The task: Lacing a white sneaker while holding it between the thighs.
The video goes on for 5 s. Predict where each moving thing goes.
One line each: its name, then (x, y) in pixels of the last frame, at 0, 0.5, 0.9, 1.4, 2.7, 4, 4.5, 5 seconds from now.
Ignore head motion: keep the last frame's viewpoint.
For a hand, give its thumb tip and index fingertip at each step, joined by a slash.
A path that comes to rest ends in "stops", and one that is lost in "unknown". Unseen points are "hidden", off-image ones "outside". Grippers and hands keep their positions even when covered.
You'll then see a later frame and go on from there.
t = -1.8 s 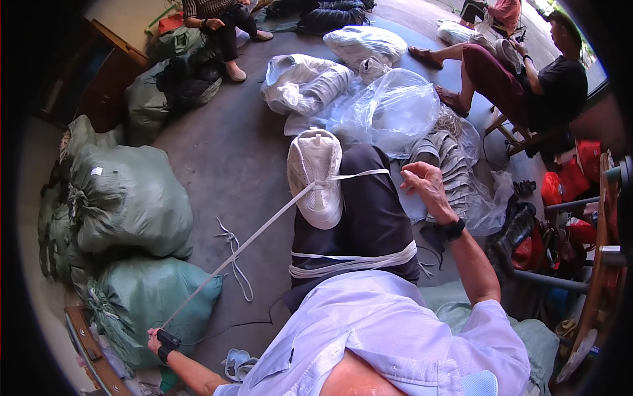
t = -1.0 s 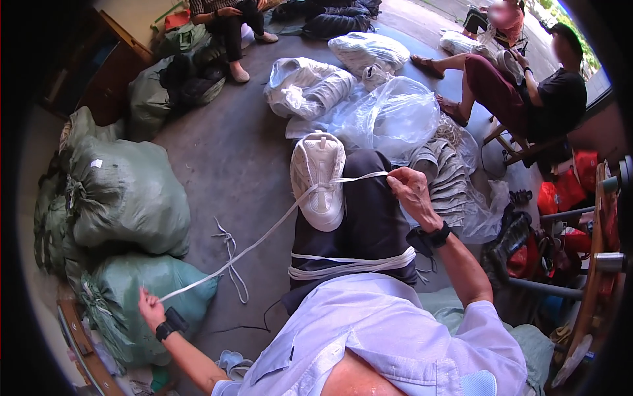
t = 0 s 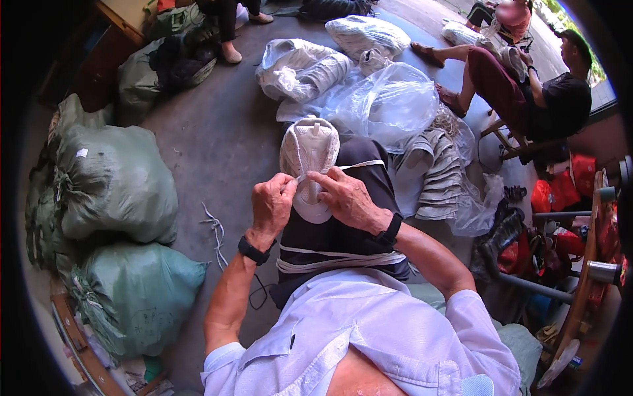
white flat shoelace: (300, 178) (301, 177) (302, 175) (298, 176) (294, 178) (346, 162) (336, 167) (335, 168)
left hand: (292, 180)/(290, 182) (294, 182)/(293, 177) (293, 178)/(294, 169) (290, 185)/(289, 174) (294, 185)/(289, 179) (302, 182)/(299, 176) (298, 187)/(292, 190) (284, 177)/(291, 183)
right hand: (324, 198)/(311, 175) (324, 195)/(312, 175) (317, 186)/(308, 174) (310, 184)/(304, 181) (302, 184)/(302, 180) (547, 86)/(544, 80) (567, 114)/(565, 117) (566, 127)/(560, 122)

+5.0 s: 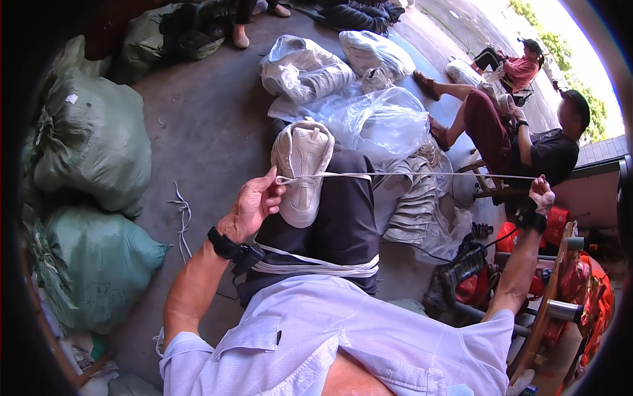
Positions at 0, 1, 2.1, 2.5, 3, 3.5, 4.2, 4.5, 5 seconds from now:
white flat shoelace: (322, 174) (336, 172) (320, 177) (279, 174) (274, 179) (272, 180) (292, 175) (291, 176) (296, 174)
left hand: (276, 172)/(280, 180) (320, 159)/(315, 155) (140, 163)/(144, 165) (88, 183)/(93, 175) (81, 203)/(82, 198) (94, 195)/(99, 185) (262, 162)/(267, 160) (274, 172)/(277, 179) (280, 171)/(278, 178)
right hand: (547, 180)/(542, 175) (583, 188)/(581, 180) (551, 195)/(549, 190) (402, 149)/(398, 148) (328, 181)/(330, 182) (315, 175)/(318, 175) (323, 177)/(325, 179) stops

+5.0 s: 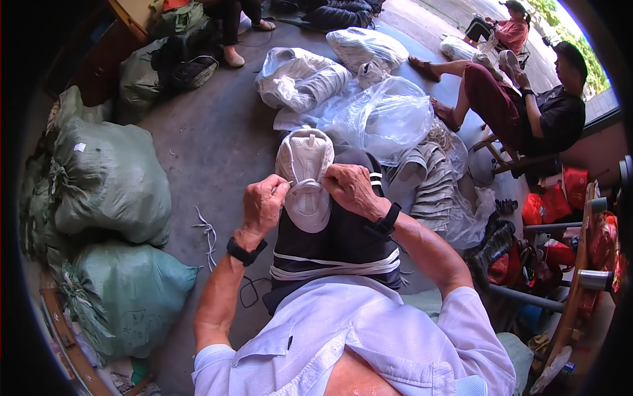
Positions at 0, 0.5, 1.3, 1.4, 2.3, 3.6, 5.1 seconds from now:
white flat shoelace: (302, 183) (305, 182) (310, 189) (307, 190) (294, 192) (348, 176) (318, 183)
left hand: (285, 183)/(286, 190) (286, 178)/(289, 166) (301, 180)/(298, 180) (305, 177)/(301, 178) (299, 143)/(302, 148) (302, 146)/(305, 150) (297, 186)/(295, 184)
right hand: (330, 181)/(332, 182) (327, 177)/(323, 166) (325, 181)/(327, 177) (325, 183)/(327, 179) (307, 182)/(303, 175) (526, 158)/(525, 162) (342, 184)/(343, 180)

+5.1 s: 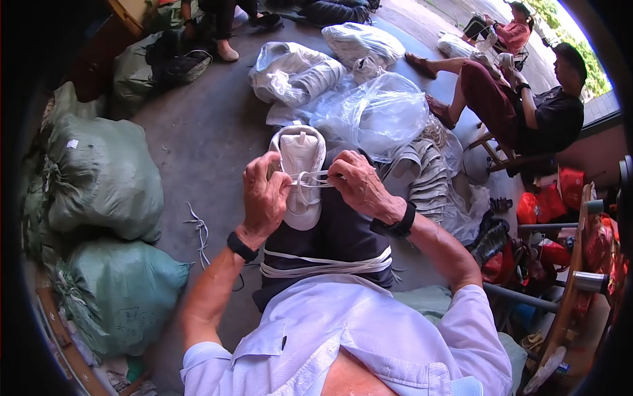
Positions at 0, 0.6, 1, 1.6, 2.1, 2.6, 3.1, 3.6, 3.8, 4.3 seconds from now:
white flat shoelace: (309, 179) (302, 180) (301, 180) (313, 176) (309, 177) (298, 179) (286, 174) (284, 174) (284, 174) (295, 176)
left hand: (287, 182)/(284, 180) (284, 180)/(280, 189) (279, 185)/(281, 184) (283, 180)/(284, 182) (310, 182)/(294, 181) (281, 170)/(280, 179) (100, 166)/(101, 175) (71, 177)/(73, 181) (92, 173)/(95, 172) (117, 191)/(119, 191)
right hand: (333, 180)/(334, 176) (326, 177)/(327, 173) (323, 177)/(325, 175) (344, 161)/(347, 160) (324, 190)/(325, 184) (336, 170)/(336, 172) (334, 177)/(332, 176) (327, 179)/(323, 168) (343, 174)/(344, 176) (420, 160)/(418, 160)

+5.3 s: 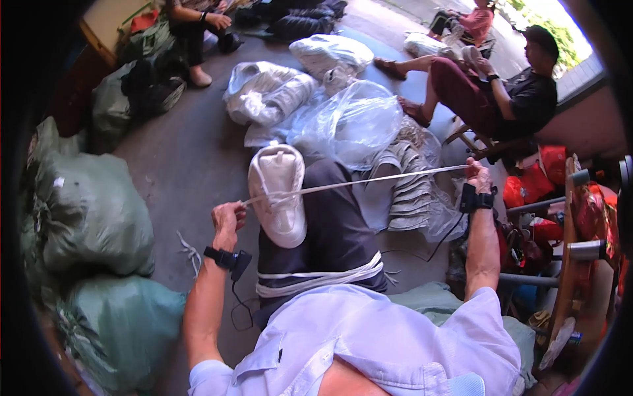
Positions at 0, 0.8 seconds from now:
left hand: (237, 202)/(242, 205) (180, 212)/(184, 207)

